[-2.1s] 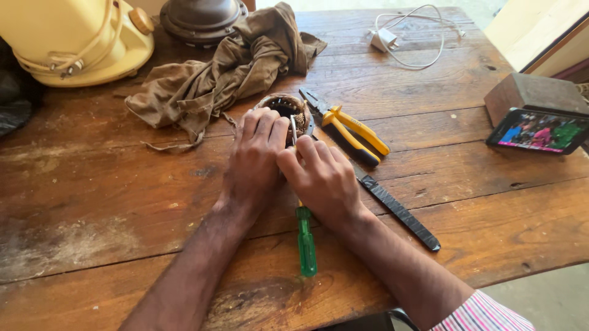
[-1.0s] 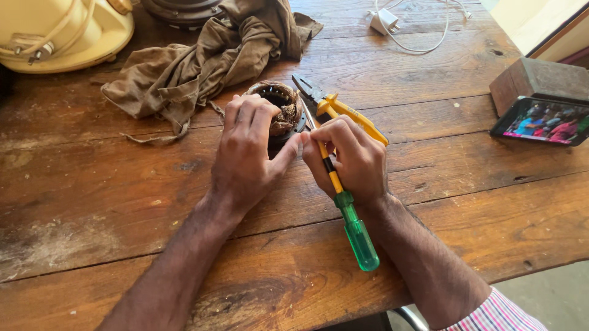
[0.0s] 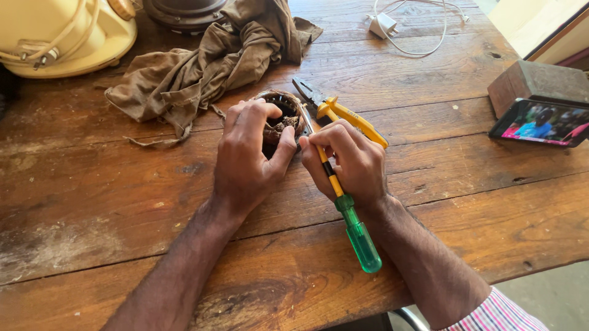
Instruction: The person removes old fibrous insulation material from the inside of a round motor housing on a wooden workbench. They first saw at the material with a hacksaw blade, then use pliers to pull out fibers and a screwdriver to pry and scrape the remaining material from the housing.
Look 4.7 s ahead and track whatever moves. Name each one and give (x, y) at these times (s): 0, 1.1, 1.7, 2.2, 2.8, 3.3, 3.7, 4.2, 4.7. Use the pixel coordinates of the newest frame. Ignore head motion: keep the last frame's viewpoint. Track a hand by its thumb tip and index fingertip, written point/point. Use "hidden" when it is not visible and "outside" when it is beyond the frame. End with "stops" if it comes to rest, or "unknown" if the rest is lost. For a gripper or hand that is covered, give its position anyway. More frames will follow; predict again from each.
green-handled screwdriver: (340, 191) (343, 190) (347, 188) (355, 192) (353, 197) (349, 199) (328, 199) (306, 197) (357, 184)
left hand: (289, 131)/(276, 115) (297, 141)/(288, 139) (287, 141)/(288, 133) (304, 146)/(278, 109) (304, 145)/(284, 118) (306, 148)/(282, 116) (303, 144)/(280, 108) (306, 142)/(277, 105) (316, 146)/(285, 112)
right hand: (303, 140)/(316, 144) (307, 137)/(321, 141) (313, 134)/(326, 138) (316, 145)/(323, 144) (310, 156)/(320, 154) (309, 156)/(317, 155) (298, 159)/(309, 159) (290, 152)/(298, 157) (327, 131)/(331, 124)

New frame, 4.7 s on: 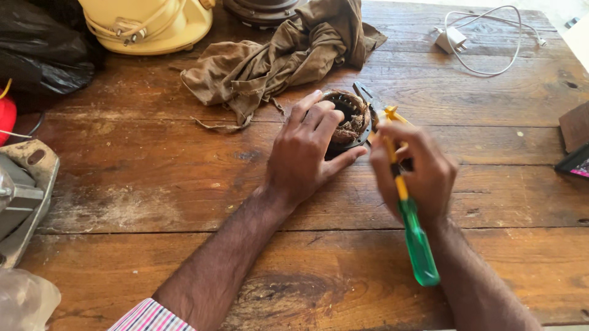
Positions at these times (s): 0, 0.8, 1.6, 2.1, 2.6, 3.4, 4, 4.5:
green-handled screwdriver: (404, 197) (427, 107) stops
yellow-handled pliers: (394, 117) (395, 122) (401, 116) (399, 117) (396, 119) (400, 117) (416, 111) (401, 119)
round motor housing with windings: (342, 120) (340, 119) (337, 119) (337, 121) (339, 121) (337, 120) (328, 115) (326, 113)
left hand: (365, 152)/(340, 114) (361, 152)/(344, 117) (359, 148)/(339, 114) (358, 141)/(340, 113) (357, 137)/(342, 116) (365, 149)/(345, 108) (357, 139)/(333, 92) (363, 140)/(331, 87)
right hand: (381, 139)/(386, 133) (396, 135)/(415, 136) (397, 129)/(415, 131) (398, 135)/(416, 130) (394, 137)/(414, 135) (395, 130)/(418, 130) (410, 134)/(417, 115) (425, 144)/(407, 119)

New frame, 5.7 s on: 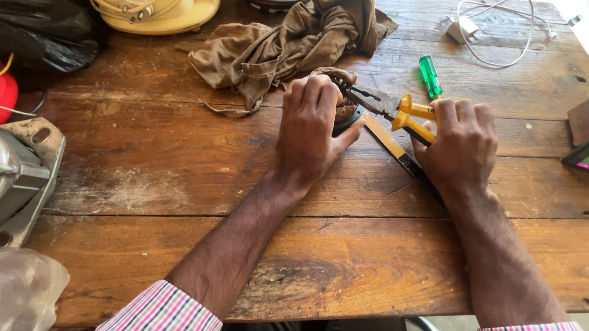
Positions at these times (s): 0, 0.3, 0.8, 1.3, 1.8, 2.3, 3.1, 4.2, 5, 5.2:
yellow-handled pliers: (408, 115) (405, 122) (399, 130) (392, 139) (390, 143) (383, 139) (384, 140) (425, 108) stops
round motor housing with windings: (333, 99) (334, 100) (328, 99) (324, 105) (319, 105) (317, 101) stops
left hand: (365, 127)/(339, 99) (360, 121)/(337, 101) (346, 112)/(328, 107) (322, 91)/(313, 105) (319, 91)/(310, 105) (341, 102)/(335, 90) (337, 102)/(331, 97) (342, 97)/(335, 82) (340, 97)/(330, 97) (340, 98)/(330, 97)
right hand: (412, 128)/(438, 106) (405, 143)/(425, 127) (397, 152)/(407, 162) (393, 162)/(397, 161) (405, 153)/(380, 156) (396, 147)/(386, 162) (409, 141)/(393, 165) (435, 117)/(415, 121) stops

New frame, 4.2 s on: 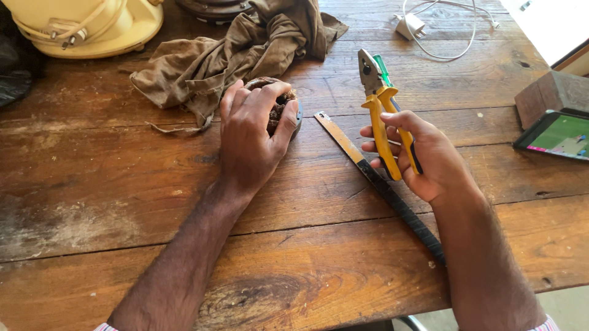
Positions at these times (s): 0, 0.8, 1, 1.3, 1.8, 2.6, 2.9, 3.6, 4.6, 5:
left hand: (296, 104)/(288, 90) (294, 104)/(285, 105) (294, 105)/(285, 105) (287, 104)/(288, 102) (295, 107)/(288, 104) (303, 111)/(287, 90) (302, 116)/(296, 94) (301, 116)/(302, 108) (300, 112)/(287, 104) (300, 113)/(286, 102)

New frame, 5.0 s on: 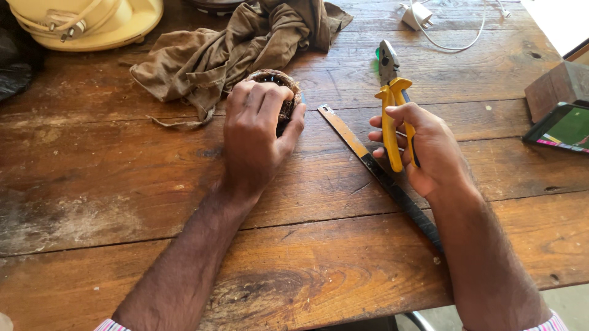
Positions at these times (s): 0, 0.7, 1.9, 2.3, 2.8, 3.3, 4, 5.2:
yellow-handled pliers: (394, 97) (394, 97) (391, 92) (371, 106) (363, 115) (361, 131) (351, 141) (368, 111)
round motor housing with windings: (271, 100) (271, 100) (275, 99) (275, 102) (276, 109) (279, 113) (275, 109) (278, 108)
left hand: (303, 106)/(289, 95) (302, 106)/(294, 88) (321, 121)/(264, 55) (311, 120)/(270, 56) (303, 133)/(280, 66) (301, 140)/(289, 94) (297, 136)/(277, 114) (286, 108)/(280, 103)
right hand: (395, 109)/(385, 111) (395, 109)/(385, 109) (393, 131)/(391, 100) (378, 142)/(370, 109) (368, 149)/(366, 124) (361, 148)/(371, 135) (343, 161)/(355, 167) (368, 126)/(390, 124)

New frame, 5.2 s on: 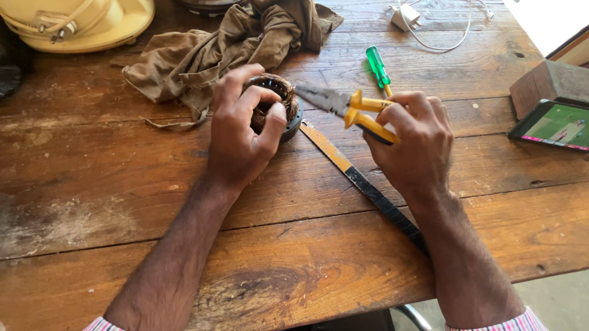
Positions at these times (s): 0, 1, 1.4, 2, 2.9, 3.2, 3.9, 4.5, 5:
yellow-handled pliers: (360, 110) (372, 101) (368, 104) (363, 106) (362, 106) (361, 106) (361, 108) (349, 111) (368, 97)
left hand: (279, 107)/(273, 103) (280, 106)/(270, 114) (280, 105)/(270, 114) (278, 106)/(268, 115) (277, 111)/(265, 112) (277, 108)/(266, 113) (283, 103)/(268, 118) (295, 117)/(278, 96) (256, 85)/(282, 92)
right hand: (360, 125)/(381, 123) (364, 115)/(382, 115) (362, 119)/(380, 115) (359, 122)/(377, 117) (358, 123)/(377, 119) (358, 123)/(377, 119) (357, 125)/(376, 118) (353, 139)/(353, 116) (364, 121)/(370, 102)

